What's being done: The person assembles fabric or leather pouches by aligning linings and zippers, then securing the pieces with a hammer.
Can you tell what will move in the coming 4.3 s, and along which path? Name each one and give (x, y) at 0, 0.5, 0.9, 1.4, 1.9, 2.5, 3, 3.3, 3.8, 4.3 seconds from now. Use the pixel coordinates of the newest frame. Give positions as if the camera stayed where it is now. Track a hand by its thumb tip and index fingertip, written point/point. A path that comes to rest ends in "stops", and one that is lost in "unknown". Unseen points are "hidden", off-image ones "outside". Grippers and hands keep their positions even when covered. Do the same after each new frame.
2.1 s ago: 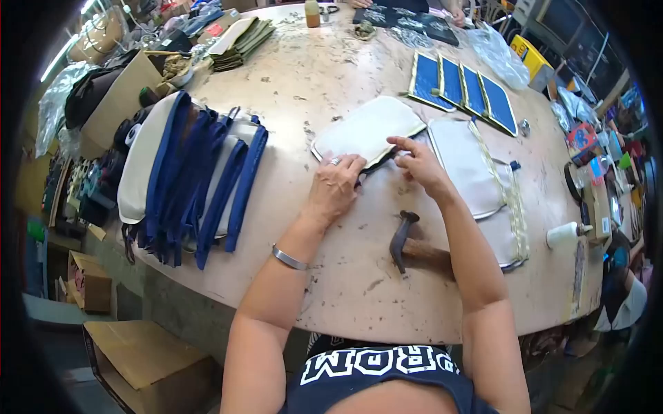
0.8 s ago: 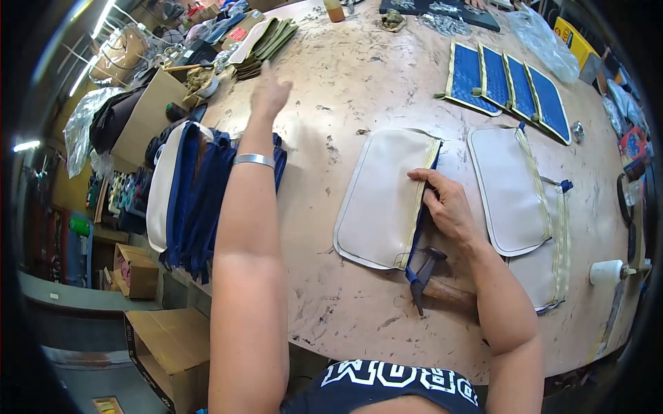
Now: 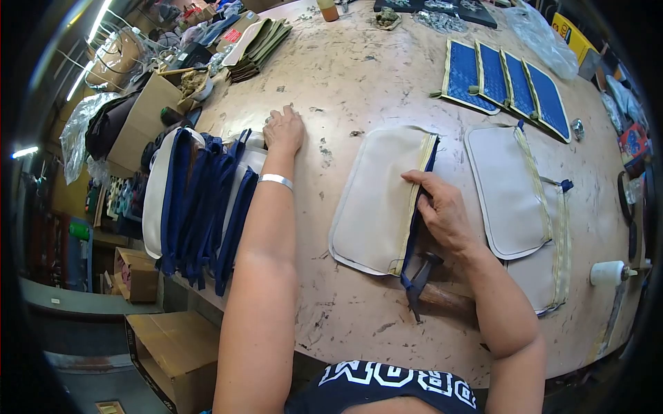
white pouch with navy zipper: (383, 201) (427, 181) (427, 178) (444, 174) (445, 173) (449, 169) stops
pinkish woven pouch with olive lining and zipper: hidden hidden hidden hidden (350, 84) (352, 94) (368, 199) (362, 204) (360, 200) (358, 201)
left hand: (297, 114)/(287, 113) (297, 114)/(287, 112) (297, 114)/(287, 112) (293, 94)/(278, 79) (338, 96)/(325, 67) (368, 120)/(362, 118) (371, 268)/(370, 256) (364, 228)/(363, 220) (356, 218)/(365, 217) (365, 222)/(371, 221)
right hand: (424, 195)/(409, 175) (463, 176)/(451, 147) (463, 176)/(453, 144) (497, 176)/(484, 140) (493, 163)/(491, 140) (452, 181)/(449, 161) (403, 224)/(401, 207) (406, 233)/(396, 222) (406, 227)/(398, 215) (399, 238)/(398, 230)

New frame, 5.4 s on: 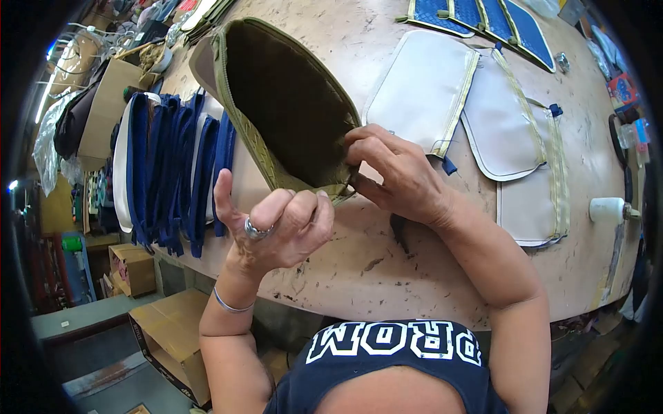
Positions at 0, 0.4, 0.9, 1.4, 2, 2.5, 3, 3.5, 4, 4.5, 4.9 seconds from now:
pinkish woven pouch with olive lining and zipper: (285, 112) (271, 127) (278, 132) (282, 137) (266, 141) (262, 177) (332, 250) (329, 248) (344, 245) (352, 241) (360, 249)
left hand: (312, 204)/(317, 211) (318, 218)/(320, 228) (310, 209)/(308, 210) (305, 203)/(299, 196) (295, 200)/(293, 186) (222, 169)/(208, 154) (287, 179)/(279, 145) (306, 168)/(299, 137) (297, 169)/(301, 133) (307, 162)/(308, 143) (302, 168)/(301, 164)
right hand: (356, 177)/(354, 160) (355, 181)/(360, 170) (355, 182)/(353, 164) (358, 183)/(343, 158) (346, 201)/(330, 188) (336, 240)/(328, 200) (339, 172)/(332, 132) (353, 159)/(351, 150) (354, 151)/(349, 154) (359, 146)/(352, 150) (355, 161)/(348, 157)

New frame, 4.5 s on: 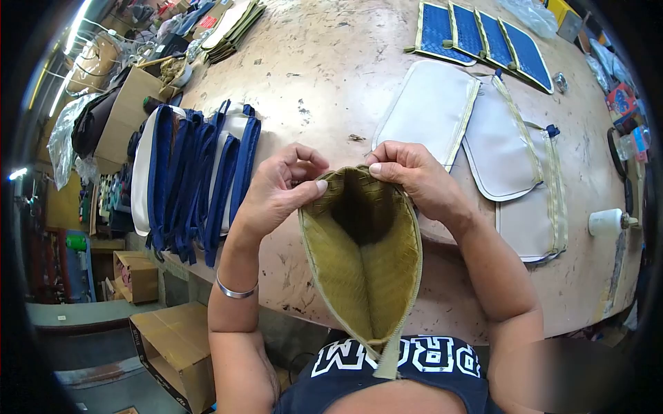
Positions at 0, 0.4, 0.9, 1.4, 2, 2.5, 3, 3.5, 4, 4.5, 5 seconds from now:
pinkish woven pouch with olive lining and zipper: (362, 254) (368, 260) (369, 262) (365, 270) (359, 256) (370, 244) (378, 253) (383, 253) (393, 237) (410, 212) (352, 180)
left hand: (324, 182)/(325, 165) (319, 187)/(319, 184) (320, 188)/(320, 186) (330, 225)/(330, 171) (323, 203)/(323, 166) (309, 200)/(314, 166) (321, 215)/(318, 174) (324, 221)/(322, 178) (318, 204)/(327, 186) (314, 198)/(329, 190) (310, 199)/(302, 171)
right hand: (370, 169)/(363, 173) (366, 182)/(360, 178) (375, 192)/(351, 164) (389, 205)/(357, 170) (390, 203)/(372, 184) (384, 196)/(374, 197) (383, 196)/(369, 183) (381, 194)/(371, 183) (380, 181)/(372, 164) (344, 243)/(349, 228) (420, 203)/(390, 148)

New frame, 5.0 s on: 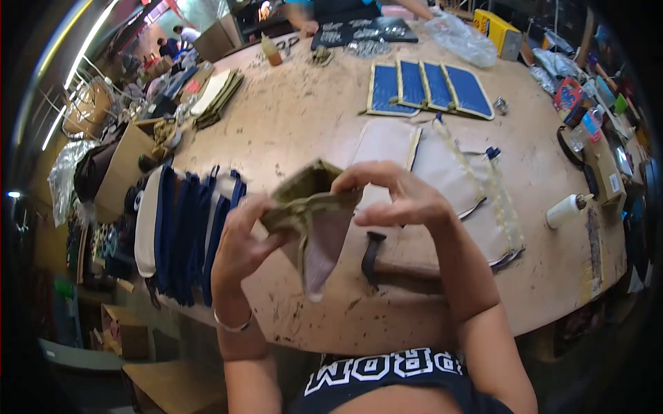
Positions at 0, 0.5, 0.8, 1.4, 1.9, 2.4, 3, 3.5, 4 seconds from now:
pinkish woven pouch with olive lining and zipper: (314, 217) (326, 171) (332, 166) (343, 154) (344, 156) (348, 159) (346, 164) (340, 172) (336, 175)
left hand: (288, 235)/(281, 216) (306, 176)/(284, 156) (321, 169)/(290, 148) (325, 154)/(292, 135) (323, 158)/(308, 149) (327, 156)/(307, 148) (313, 154)/(315, 154) (302, 164)/(305, 166) (298, 169)/(300, 169)
right hand: (356, 223)/(335, 193) (350, 170)/(355, 132) (358, 162)/(367, 127) (370, 152)/(385, 121) (371, 154)/(375, 132) (376, 156)/(380, 142) (381, 159)/(378, 148) (373, 171)/(373, 156) (368, 175)/(370, 159)

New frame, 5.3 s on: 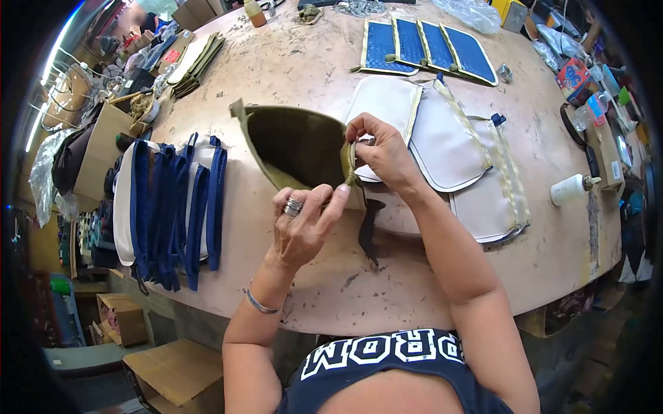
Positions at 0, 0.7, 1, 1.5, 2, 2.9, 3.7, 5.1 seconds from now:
pinkish woven pouch with olive lining and zipper: (298, 150) (286, 157) (285, 157) (286, 157) (289, 150) (287, 157) (286, 157) (282, 158)
left hand: (328, 201)/(345, 186) (340, 216)/(355, 201) (339, 219)/(352, 210) (339, 221)/(351, 218) (333, 215)/(340, 215) (287, 202)/(287, 195) (280, 195)/(283, 186) (283, 205)/(286, 193)
right hand: (354, 148)/(347, 142) (352, 160)/(339, 147) (353, 161)/(339, 146) (355, 161)/(342, 146) (355, 158)/(344, 144) (337, 163)/(334, 160) (332, 160)/(334, 161) (333, 171)/(334, 165)

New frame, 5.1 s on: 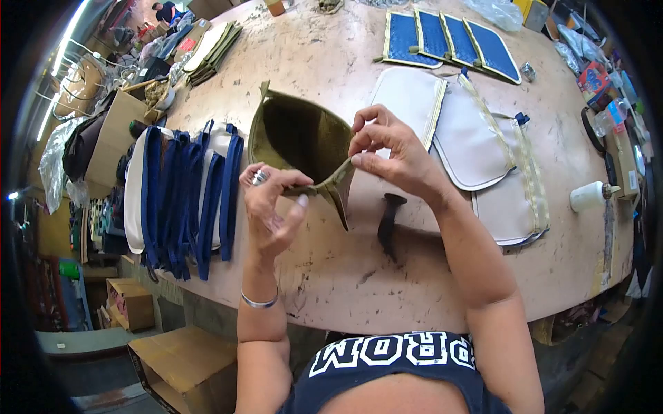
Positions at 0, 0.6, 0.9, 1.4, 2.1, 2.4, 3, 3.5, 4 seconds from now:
pinkish woven pouch with olive lining and zipper: (301, 147) (326, 151) (325, 151) (330, 150) (321, 131) (313, 129) (275, 124) (308, 136) (288, 130)
left hand: (301, 197)/(305, 184) (342, 204)/(356, 194) (348, 209)/(356, 194) (367, 215)/(360, 201) (326, 193)/(311, 183) (301, 186)/(293, 179) (252, 180)/(250, 170) (268, 180)/(260, 163) (255, 166)/(225, 152)
right hand: (355, 162)/(356, 156) (373, 156)/(368, 138) (369, 154)/(363, 137) (370, 151)/(363, 137) (363, 141)/(355, 133) (368, 137)/(356, 124) (360, 157)/(350, 135) (350, 159)/(341, 149) (360, 150)/(343, 122)

